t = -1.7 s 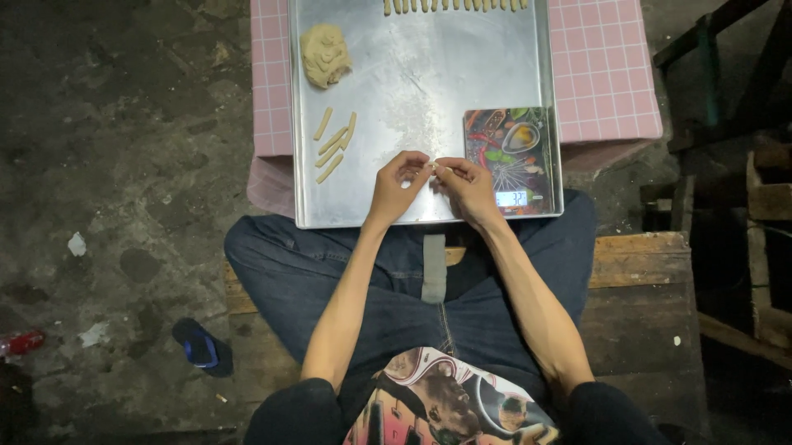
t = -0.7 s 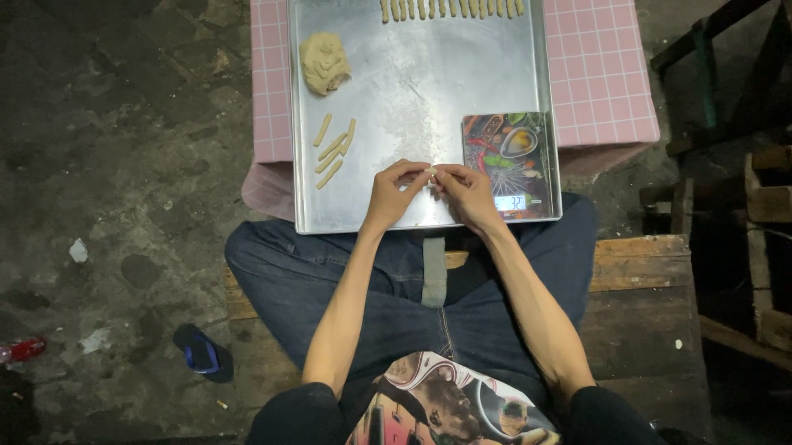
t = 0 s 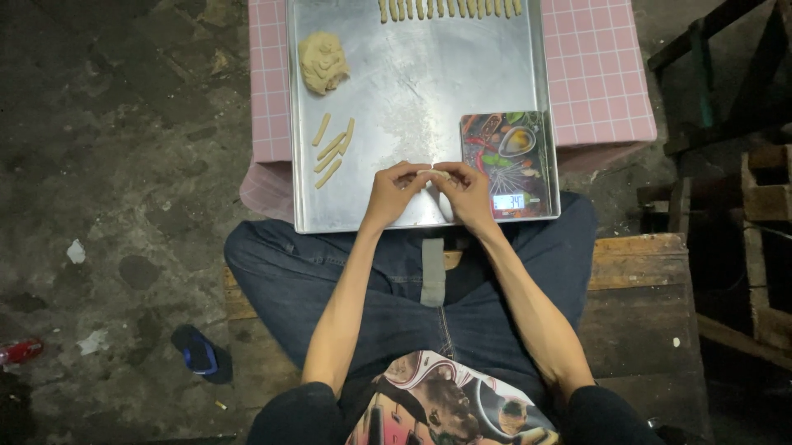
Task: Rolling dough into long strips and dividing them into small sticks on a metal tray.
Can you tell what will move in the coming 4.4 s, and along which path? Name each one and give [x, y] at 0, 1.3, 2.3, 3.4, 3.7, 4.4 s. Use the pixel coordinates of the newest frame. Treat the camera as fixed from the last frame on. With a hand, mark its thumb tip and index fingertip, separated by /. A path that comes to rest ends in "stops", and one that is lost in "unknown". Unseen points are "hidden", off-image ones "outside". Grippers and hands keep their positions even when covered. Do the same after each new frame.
short dough stick: [429, 172] [423, 171] [406, 169] [404, 156] [424, 172] [457, 157]
left hand: [429, 175]/[431, 166] [428, 177]/[429, 163] [416, 167]/[414, 158] [408, 164]/[414, 145] [428, 187]/[430, 161] [462, 155]/[467, 147]
right hand: [431, 174]/[436, 162] [436, 176]/[435, 165] [422, 123]/[422, 118] [410, 141]/[404, 124] [431, 175]/[429, 162] [457, 166]/[456, 161]

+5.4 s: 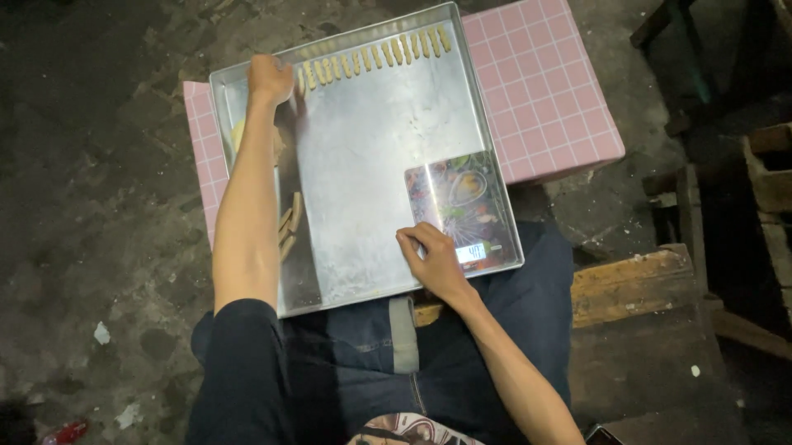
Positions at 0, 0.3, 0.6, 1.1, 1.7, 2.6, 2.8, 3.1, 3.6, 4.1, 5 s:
short dough stick: hidden hidden hidden hidden hidden hidden hidden hidden hidden [302, 74] [283, 95]
left hand: [284, 65]/[288, 84] [293, 70]/[292, 81] [307, 68]/[289, 73] [304, 81]/[292, 79] [299, 72]/[289, 75] [301, 89]/[285, 84] [305, 86]/[287, 81] [304, 83]/[294, 78] [285, 57]/[284, 68] [301, 58]/[282, 58] [245, 143]/[249, 151]

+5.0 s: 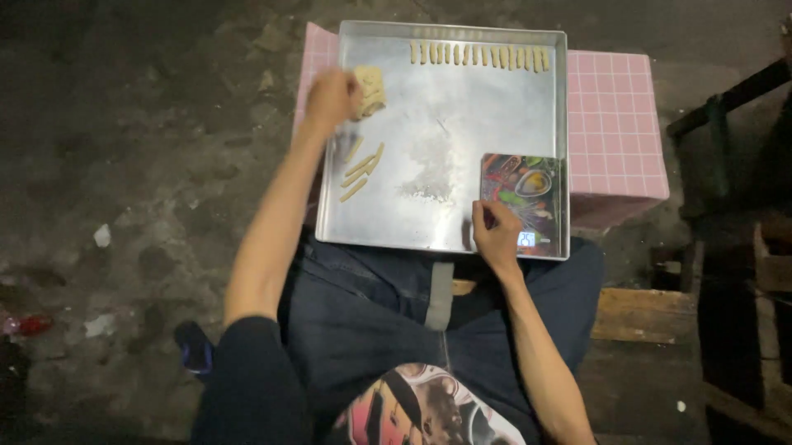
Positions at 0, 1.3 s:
left hand: [354, 88]/[353, 97] [427, 189]/[435, 200]
right hand: [478, 203]/[476, 209] [579, 200]/[582, 176]

